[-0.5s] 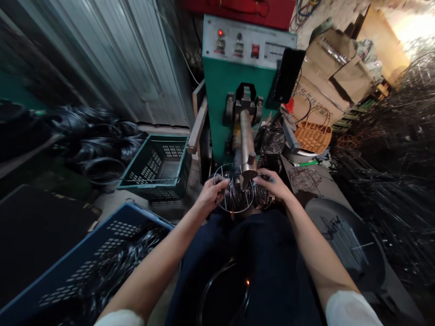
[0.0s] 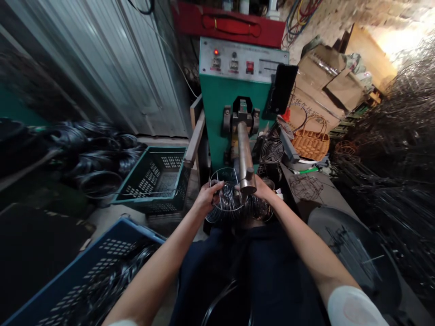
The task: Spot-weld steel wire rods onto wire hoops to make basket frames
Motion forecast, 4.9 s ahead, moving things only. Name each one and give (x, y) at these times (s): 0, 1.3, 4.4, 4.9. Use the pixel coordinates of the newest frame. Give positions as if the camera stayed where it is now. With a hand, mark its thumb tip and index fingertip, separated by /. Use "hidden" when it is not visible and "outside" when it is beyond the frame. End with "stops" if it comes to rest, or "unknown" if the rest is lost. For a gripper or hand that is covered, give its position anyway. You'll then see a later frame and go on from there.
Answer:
wire hoop with cross rods: (228, 189) (257, 223) hidden hidden
bunch of short steel rods: hidden hidden (294, 244) (266, 299)
left hand: (225, 183)/(219, 186) (244, 245)/(240, 236) unknown
right hand: (238, 188)/(244, 189) (266, 214)/(269, 217) (288, 262)/(285, 254) (257, 292)/(246, 261)

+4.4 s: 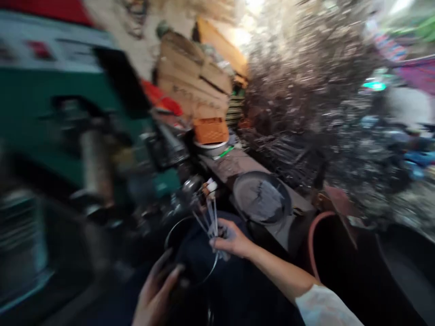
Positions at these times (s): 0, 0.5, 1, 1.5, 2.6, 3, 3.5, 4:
wire hoop: hidden (185, 252) (185, 248) (180, 242) (148, 207) (144, 203) (154, 267) (147, 289)
bunch of short steel rods: (211, 225) (201, 291) (201, 288) (198, 282) (188, 230) (186, 223) (207, 241) (201, 262)
right hand: (206, 244)/(208, 238) (194, 292)/(170, 278) (199, 283)/(171, 274) (196, 279)/(166, 271) (163, 228)/(167, 226) (158, 219)/(162, 221) (182, 261)/(174, 259) (187, 283)/(186, 271)

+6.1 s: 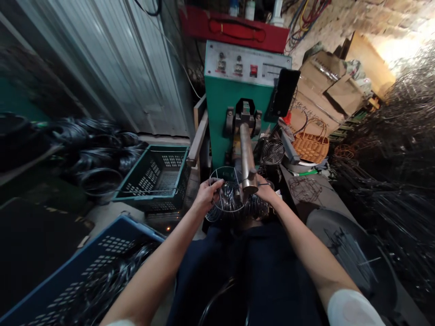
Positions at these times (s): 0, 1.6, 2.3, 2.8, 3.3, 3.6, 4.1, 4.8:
wire hoop: hidden hidden (231, 315) (237, 279) (231, 262) (233, 264) (255, 249) (259, 239)
bunch of short steel rods: hidden hidden (279, 236) (268, 280) (249, 322) outside (242, 302) (247, 288)
left hand: (225, 181)/(220, 184) (219, 287)/(228, 283) (211, 305)/(213, 307) (219, 284)/(215, 270) (218, 265)/(220, 256) (218, 277)/(214, 255) (239, 254)/(235, 239) (243, 248)/(238, 233)
right hand: (244, 185)/(245, 184) (282, 204)/(283, 209) (278, 251)/(283, 253) (263, 288)/(258, 276) (249, 303)/(241, 277) (232, 319)/(223, 291) (248, 291)/(237, 268) (254, 277)/(244, 259)

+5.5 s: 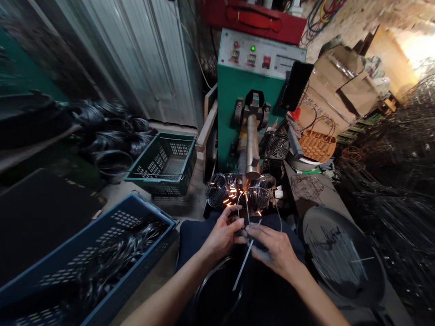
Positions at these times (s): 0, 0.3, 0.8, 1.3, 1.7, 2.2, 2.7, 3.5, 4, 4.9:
wire hoop: (259, 216) (250, 202) (248, 173) (240, 201) (235, 235) (230, 235) (233, 226) (236, 198) (232, 177) (267, 206)
bunch of short steel rods: (247, 255) (263, 245) (258, 208) (275, 244) (275, 227) (263, 283) (269, 274) (267, 221) hidden hidden
left hand: (245, 221)/(241, 209) (242, 203)/(238, 195) (239, 176)/(234, 172) (235, 187)/(233, 190) (231, 218)/(226, 225) (229, 217)/(225, 224) (230, 209)/(228, 214) (233, 185)/(228, 191) (230, 166)/(228, 171) (266, 214)/(262, 208)
right hand: (254, 247)/(247, 232) (253, 226)/(253, 222) (254, 193)/(253, 192) (257, 221)/(252, 214) (270, 239)/(273, 234) (247, 264)/(239, 247) (249, 256)/(242, 241) (255, 215)/(253, 199) (243, 178)/(247, 181) (278, 197)/(280, 203)

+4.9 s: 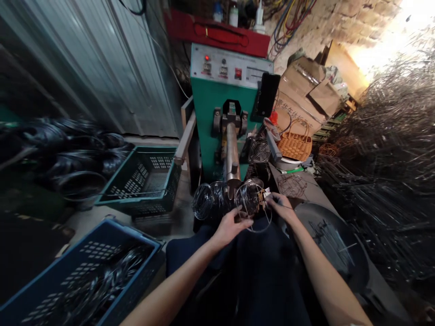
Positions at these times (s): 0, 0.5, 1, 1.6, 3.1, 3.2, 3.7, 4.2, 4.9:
wire hoop: hidden (214, 286) (223, 269) (243, 228) (247, 223) (247, 222) (236, 188) (234, 181) (223, 232)
left hand: (254, 219)/(250, 213) (197, 296)/(208, 294) (204, 274)/(204, 261) (229, 238)/(225, 226) (233, 235)/(228, 225) (233, 235)/(229, 225) (228, 194)/(223, 191) (226, 186)/(221, 183) (220, 227)/(215, 223)
right hand: (266, 199)/(268, 205) (274, 203)/(274, 206) (256, 244)/(254, 238) (239, 265)/(230, 243) (244, 256)/(234, 239) (244, 256)/(234, 239) (240, 210)/(241, 206) (237, 200)/(242, 198) (302, 229)/(303, 229)

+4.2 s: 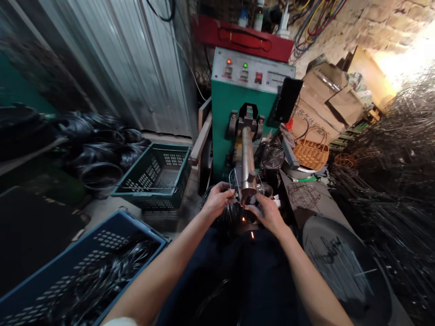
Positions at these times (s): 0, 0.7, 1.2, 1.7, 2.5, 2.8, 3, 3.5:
wire hoop: (245, 186) (230, 238) (234, 243) (233, 252) (232, 252) (231, 248) (231, 246) (231, 241)
bunch of short steel rods: hidden hidden (343, 263) (339, 260) (269, 313) (272, 306) (273, 303) (273, 296)
left hand: (236, 190)/(232, 186) (228, 232)/(222, 227) (236, 241)/(226, 233) (233, 244)/(223, 240) (226, 240)/(218, 244) (226, 236)/(218, 239) (225, 233)/(218, 238) (225, 229)/(217, 234)
right hand: (247, 205)/(253, 204) (313, 244)/(314, 244) (325, 268)/(327, 266) (329, 263)/(330, 264) (247, 294)/(240, 267) (248, 290)/(242, 263) (248, 287)/(242, 261) (248, 279)/(241, 256)

